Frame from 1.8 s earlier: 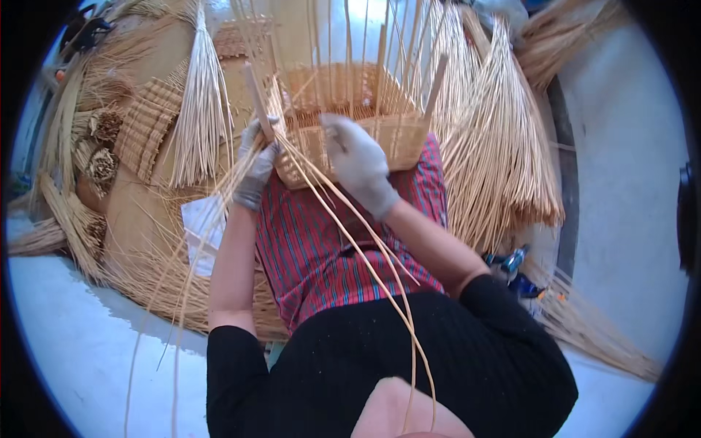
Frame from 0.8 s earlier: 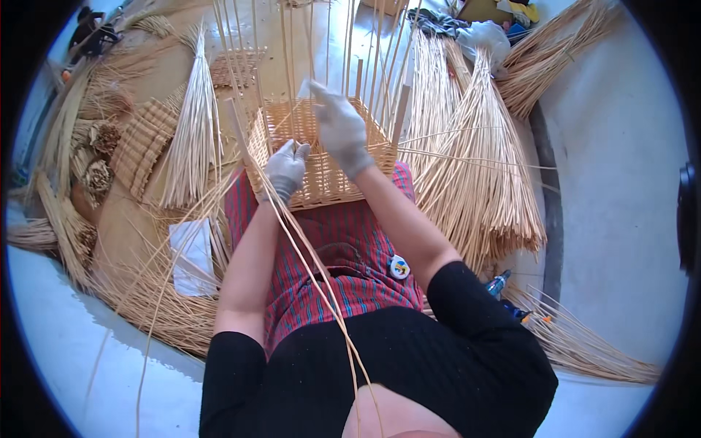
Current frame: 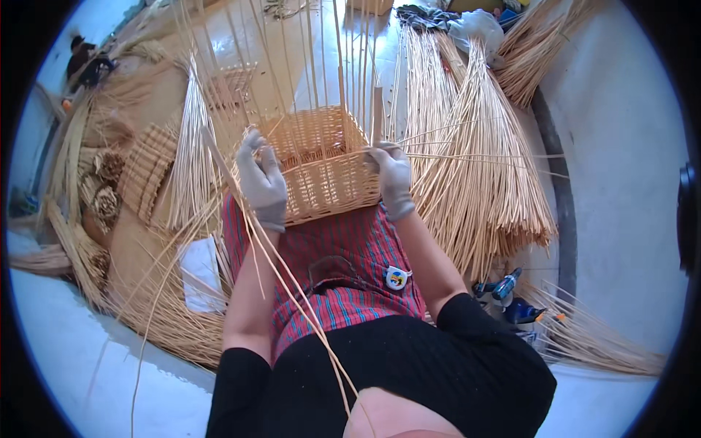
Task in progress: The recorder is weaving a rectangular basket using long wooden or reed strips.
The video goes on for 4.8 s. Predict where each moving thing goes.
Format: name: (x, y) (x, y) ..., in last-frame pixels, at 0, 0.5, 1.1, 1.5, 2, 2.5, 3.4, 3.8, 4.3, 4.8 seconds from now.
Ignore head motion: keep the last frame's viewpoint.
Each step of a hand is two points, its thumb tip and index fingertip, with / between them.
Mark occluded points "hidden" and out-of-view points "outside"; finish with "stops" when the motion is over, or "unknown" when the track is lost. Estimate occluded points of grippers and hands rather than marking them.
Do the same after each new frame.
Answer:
rectangular woven reed basket: (315, 162) (304, 163) (304, 164) (303, 166) (302, 167) (306, 166) (304, 168) (302, 165) (296, 169) (292, 165)
left hand: (272, 146)/(252, 130) (330, 151)/(323, 158) (238, 188)/(227, 187) (247, 209)/(240, 204) (266, 209)/(268, 172) (279, 201)/(268, 173) (346, 175)/(356, 143) (275, 196)/(268, 189) (239, 212)/(233, 205) (243, 200)/(249, 173)
right hand: (374, 147)/(372, 142) (388, 138)/(393, 125) (280, 227)/(274, 223) (300, 188)/(292, 186) (287, 121)/(309, 81) (274, 153)/(280, 141) (364, 108)/(368, 70) (370, 163)/(379, 137) (285, 237)/(281, 223) (259, 255)/(257, 247)

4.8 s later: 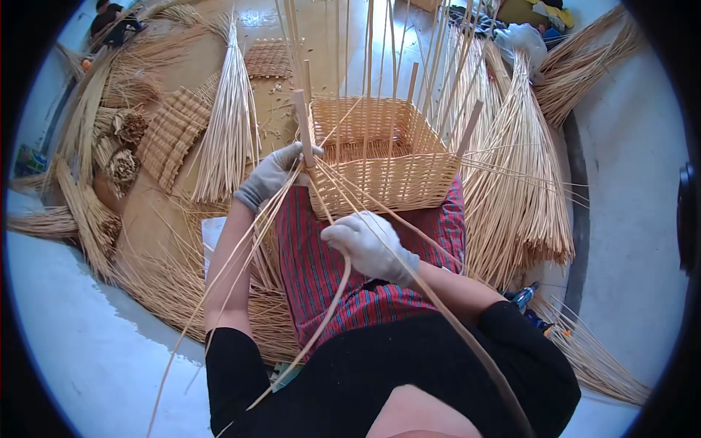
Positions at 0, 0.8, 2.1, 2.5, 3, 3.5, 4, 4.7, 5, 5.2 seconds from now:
left hand: (312, 182)/(320, 154) (314, 163)/(303, 145) (364, 150)/(361, 161) (361, 151)/(351, 143) (385, 178)/(408, 146) (425, 275)/(400, 207) (422, 265)/(389, 205) (377, 214)/(337, 167) (378, 222)/(342, 171) (394, 242)/(363, 189)
right hand: (332, 245)/(332, 237) (378, 181)/(376, 160) (361, 82)/(362, 55) (429, 163)/(427, 147) (445, 127)/(455, 102) (448, 270)/(443, 212) (435, 264)/(434, 202) (467, 196)/(500, 155) (455, 206)/(485, 157) (433, 235)/(440, 184)

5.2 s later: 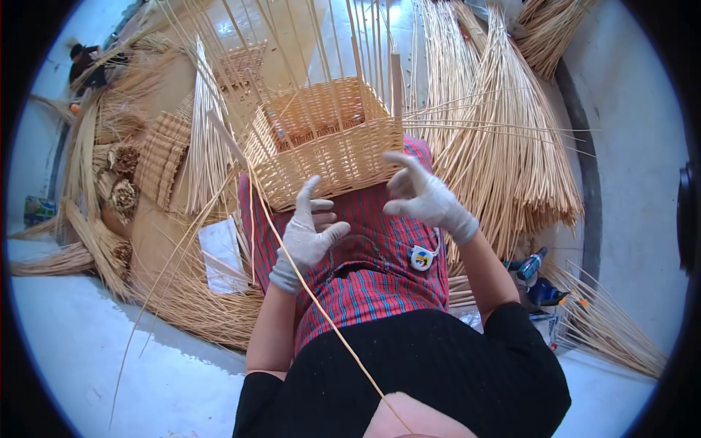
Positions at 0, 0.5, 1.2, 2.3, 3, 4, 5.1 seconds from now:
left hand: (346, 225)/(307, 177) (358, 231)/(331, 178) (345, 219)/(322, 181) (271, 193)/(252, 172) (289, 156)/(281, 132) (380, 147)/(388, 112) (257, 171)/(258, 147)
right hand: (386, 212)/(388, 156) (368, 232)/(358, 171) (345, 218)/(341, 170) (248, 126)/(253, 107) (309, 126)/(303, 109) (404, 81)/(400, 45) (265, 233)/(257, 220)

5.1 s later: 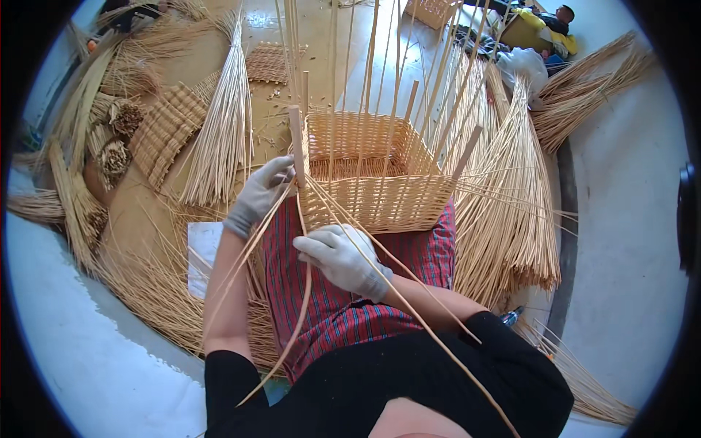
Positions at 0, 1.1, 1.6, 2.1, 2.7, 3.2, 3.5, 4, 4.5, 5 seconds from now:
left hand: (297, 185)/(303, 160) (307, 199)/(296, 193) (352, 156)/(349, 171) (353, 174)/(348, 180) (390, 199)/(405, 165) (395, 200)/(412, 174) (328, 207)/(325, 197) (323, 190)/(274, 155) (322, 192)/(297, 172) (320, 192)/(304, 174)
right hand: (304, 257)/(301, 242) (320, 156)/(330, 161) (369, 141)/(377, 105) (393, 179)/(400, 163) (425, 147)/(428, 122) (408, 222)/(430, 195) (377, 230)/(378, 208) (368, 250)/(350, 240) (343, 325)/(331, 299) (356, 285)/(348, 293)

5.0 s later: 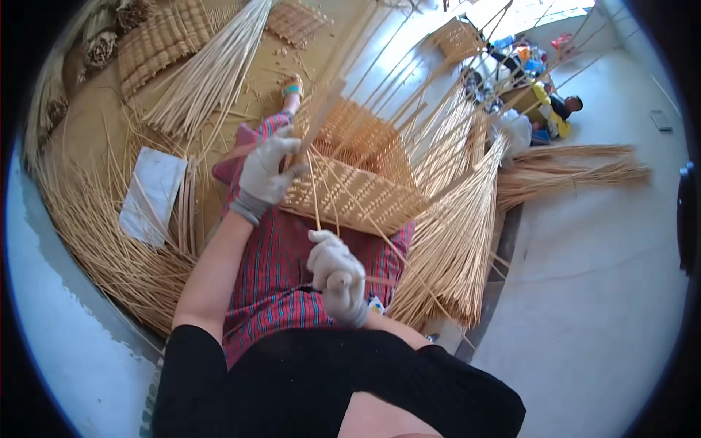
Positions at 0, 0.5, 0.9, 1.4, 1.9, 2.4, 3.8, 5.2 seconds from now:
left hand: (302, 165)/(296, 142) (279, 140)/(280, 128) (293, 140)/(287, 131) (295, 174)/(301, 147) (301, 177)/(330, 151) (332, 157)/(342, 136) (303, 163)/(306, 126) (293, 163)/(282, 138)
right hand: (339, 274)/(315, 279) (307, 87)/(285, 87) (346, 57)/(349, 54) (370, 227)/(346, 228) (382, 185)/(373, 181) (403, 162)/(421, 145) (294, 223)/(290, 209) (321, 192)/(337, 175)

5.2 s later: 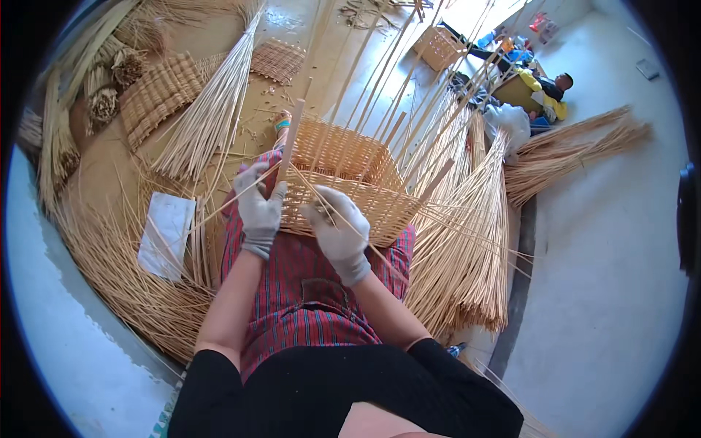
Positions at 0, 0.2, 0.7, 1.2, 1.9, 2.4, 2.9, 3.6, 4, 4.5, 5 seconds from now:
left hand: (287, 187)/(273, 165) (302, 180)/(296, 156) (317, 175)/(294, 170) (308, 175)/(292, 149) (275, 179)/(290, 150) (275, 180)/(297, 158) (292, 182)/(299, 163) (294, 169)/(291, 160) (283, 191)/(273, 181) (311, 184)/(313, 154) (398, 202)/(393, 171)
right hand: (309, 208)/(322, 191) (302, 200)/(309, 194) (353, 153)/(364, 140) (277, 215)/(271, 199) (275, 222)/(266, 210) (298, 219)/(294, 207) (320, 216)/(328, 190) (367, 190)/(386, 162) (353, 235)/(350, 219) (357, 318)/(365, 304) (398, 294)/(398, 288)

